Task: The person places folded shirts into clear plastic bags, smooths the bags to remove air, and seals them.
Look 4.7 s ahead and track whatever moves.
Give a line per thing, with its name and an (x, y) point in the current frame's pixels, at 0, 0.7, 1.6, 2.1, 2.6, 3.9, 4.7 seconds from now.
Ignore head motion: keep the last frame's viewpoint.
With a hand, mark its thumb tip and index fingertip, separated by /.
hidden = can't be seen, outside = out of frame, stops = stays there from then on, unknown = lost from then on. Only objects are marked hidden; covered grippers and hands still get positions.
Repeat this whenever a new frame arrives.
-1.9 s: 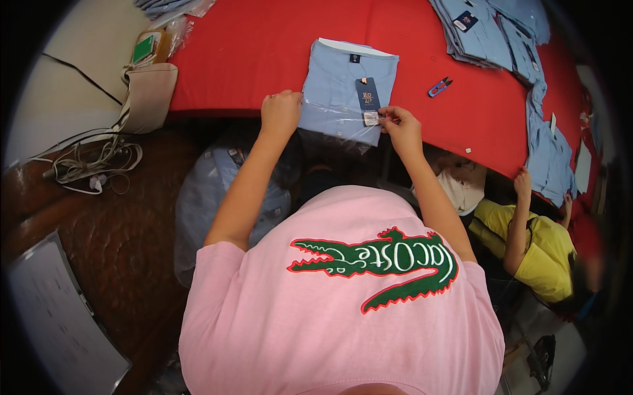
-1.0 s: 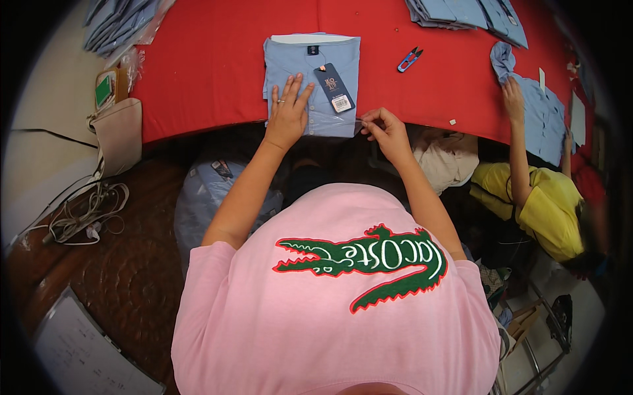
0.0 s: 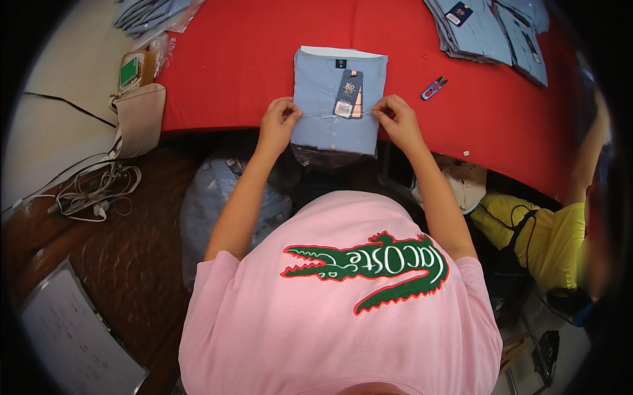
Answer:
clear plastic bag: (333, 141) (339, 117) (328, 124) (329, 132) (329, 131) (333, 115) (334, 110)
left hand: (300, 112)/(297, 109) (309, 91)/(305, 90) (304, 105)/(306, 102) (325, 115)/(325, 88) (327, 125)/(329, 111) (310, 79)/(307, 79) (313, 76)/(307, 78)
right hand: (376, 113)/(378, 111) (384, 97)/(388, 91) (349, 73)/(348, 62) (362, 119)/(365, 116) (376, 116)/(375, 112) (380, 88)/(383, 85) (377, 98)/(380, 94)

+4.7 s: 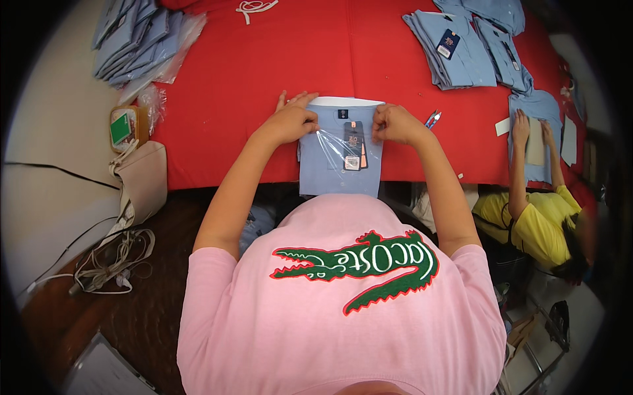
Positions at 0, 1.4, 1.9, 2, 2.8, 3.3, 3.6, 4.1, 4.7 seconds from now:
folded light blue shirt with tags: (341, 146) (347, 97) (340, 117) (337, 115) (364, 107) (377, 107) (373, 116) (372, 79) (373, 84)
clear plastic bag: (340, 158) (343, 93) (336, 109) (335, 110) (363, 109) (377, 111) (374, 120) (371, 91) (372, 95)
left hand: (317, 126)/(310, 128) (312, 151)/(304, 152) (359, 163)/(371, 133) (355, 162)/(365, 131) (362, 145)/(377, 133) (375, 153)/(386, 137) (362, 164)/(372, 151) (376, 118)/(385, 103) (372, 122)/(382, 111)
right hand: (378, 141)/(380, 136) (392, 139)/(390, 132) (373, 167)/(376, 157) (370, 169)/(375, 158) (381, 183)/(375, 165) (391, 184)/(390, 172) (387, 190)/(389, 181) (360, 182)/(363, 164) (414, 99)/(426, 77)

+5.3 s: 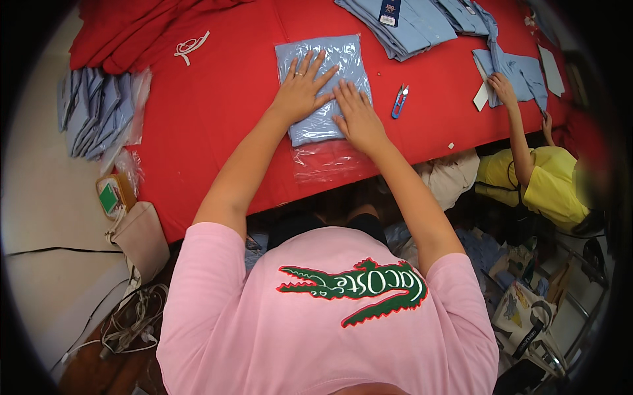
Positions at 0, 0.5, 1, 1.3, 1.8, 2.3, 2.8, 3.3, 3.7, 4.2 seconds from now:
folded light blue shirt with tags: (323, 91) (327, 97) (326, 97) (324, 95) (325, 94) (325, 90) (320, 84) (346, 107) (484, 10) hidden
clear plastic bag: (324, 101) (329, 111) (326, 99) (324, 97) (325, 94) (327, 91) (322, 85) (350, 107) (489, 10) hidden
left hand: (335, 98)/(339, 67) (311, 198)/(318, 169) (296, 111)/(295, 119) (295, 113)/(289, 114) (329, 151)/(313, 116) (319, 145)/(309, 108) (268, 131)/(283, 109) (280, 81)/(280, 66) (282, 107)/(274, 108) (241, 133)/(238, 142)
right hand: (334, 116)/(335, 88) (379, 183)/(369, 165) (366, 112)/(363, 116) (366, 109)/(378, 106) (323, 150)/(335, 113) (341, 143)/(349, 113) (335, 128)/(333, 118) (370, 109)/(363, 88) (503, 22)/(498, 19) unknown

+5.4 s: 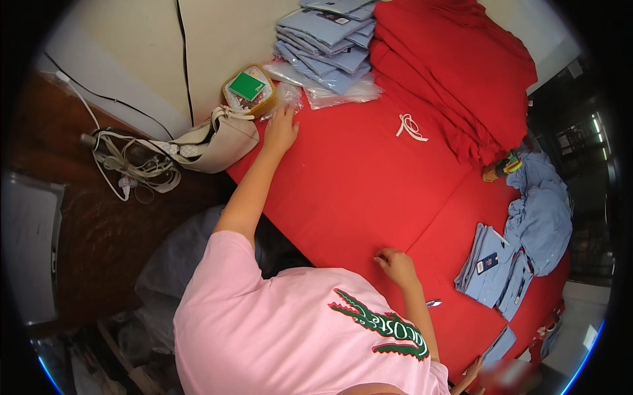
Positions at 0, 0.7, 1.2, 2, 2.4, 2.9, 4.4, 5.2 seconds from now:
stack of clear plastic bags: (331, 91) (326, 104) (322, 136) (324, 133) (322, 140) (323, 139) (329, 139) (329, 140)
clear plastic bag: hidden hidden hidden hidden (332, 163) (382, 156) (371, 233) (388, 266)
left hand: (298, 121)/(295, 107) (331, 141)/(332, 137) (340, 182)/(337, 172) (340, 160)/(338, 161) (321, 167)/(328, 151) (354, 173)/(364, 163) (372, 163)/(384, 151) (373, 162)/(386, 149)
right hand: (377, 260)/(379, 255) (374, 222)/(374, 217) (366, 176)/(368, 181) (337, 168)/(346, 160) (351, 199)/(357, 197) (397, 173)/(398, 173) (384, 284)/(375, 294) (388, 326)/(377, 329)

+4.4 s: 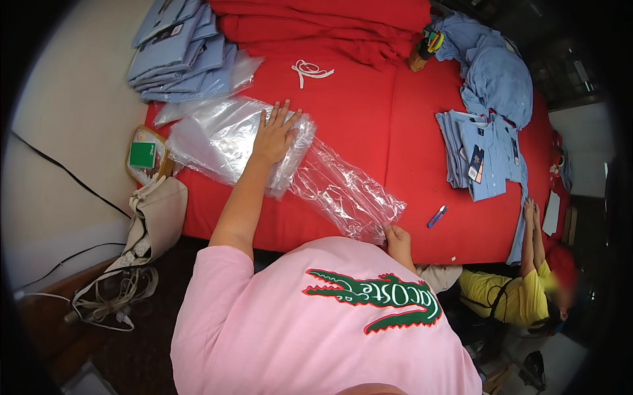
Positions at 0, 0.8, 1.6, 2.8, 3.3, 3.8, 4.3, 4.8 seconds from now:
clear plastic bag: (341, 190) (377, 208) (405, 291) (446, 225) (357, 234) (386, 246) (420, 311) (393, 299)
folded light blue shirt with tags: (489, 158) (489, 158) (481, 161) (359, 226) (352, 229) stops
left hand: (296, 129)/(299, 109) (296, 126)/(300, 106) (462, 177)/(459, 181) (329, 252)/(324, 234) (288, 251)/(291, 245) (401, 285)/(402, 244) (404, 315)/(415, 320) (367, 295)/(378, 307)
right hand: (385, 225)/(383, 239) (415, 260)/(407, 268) (431, 326)/(430, 326) (413, 260)/(421, 260) (381, 197)/(385, 184) (413, 247)/(419, 233) (434, 329)/(434, 308) (428, 296)/(423, 290)

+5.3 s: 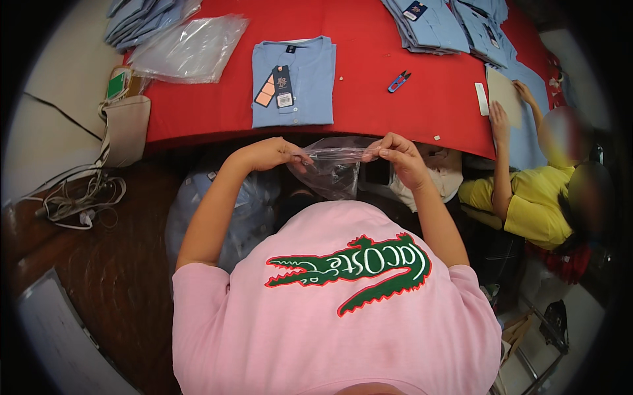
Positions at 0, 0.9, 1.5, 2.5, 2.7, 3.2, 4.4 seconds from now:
clear plastic bag: (331, 166) (309, 151) (297, 127) (304, 142) (300, 125) (300, 141) (314, 155)
folded light blue shirt with tags: (294, 83) (294, 83) (294, 83) (294, 83) (295, 94) stops
left hand: (299, 160)/(310, 163) (278, 146)/(281, 144) (251, 117)/(251, 121) (267, 129)/(265, 127) (259, 114)/(256, 113) (264, 136)/(259, 132) (293, 154)/(290, 150)
right hand: (382, 151)/(381, 154) (346, 128)/(343, 127) (326, 98)/(326, 99) (349, 127)/(349, 125) (340, 101)/(342, 99) (337, 136)/(340, 131) (346, 131)/(349, 130)

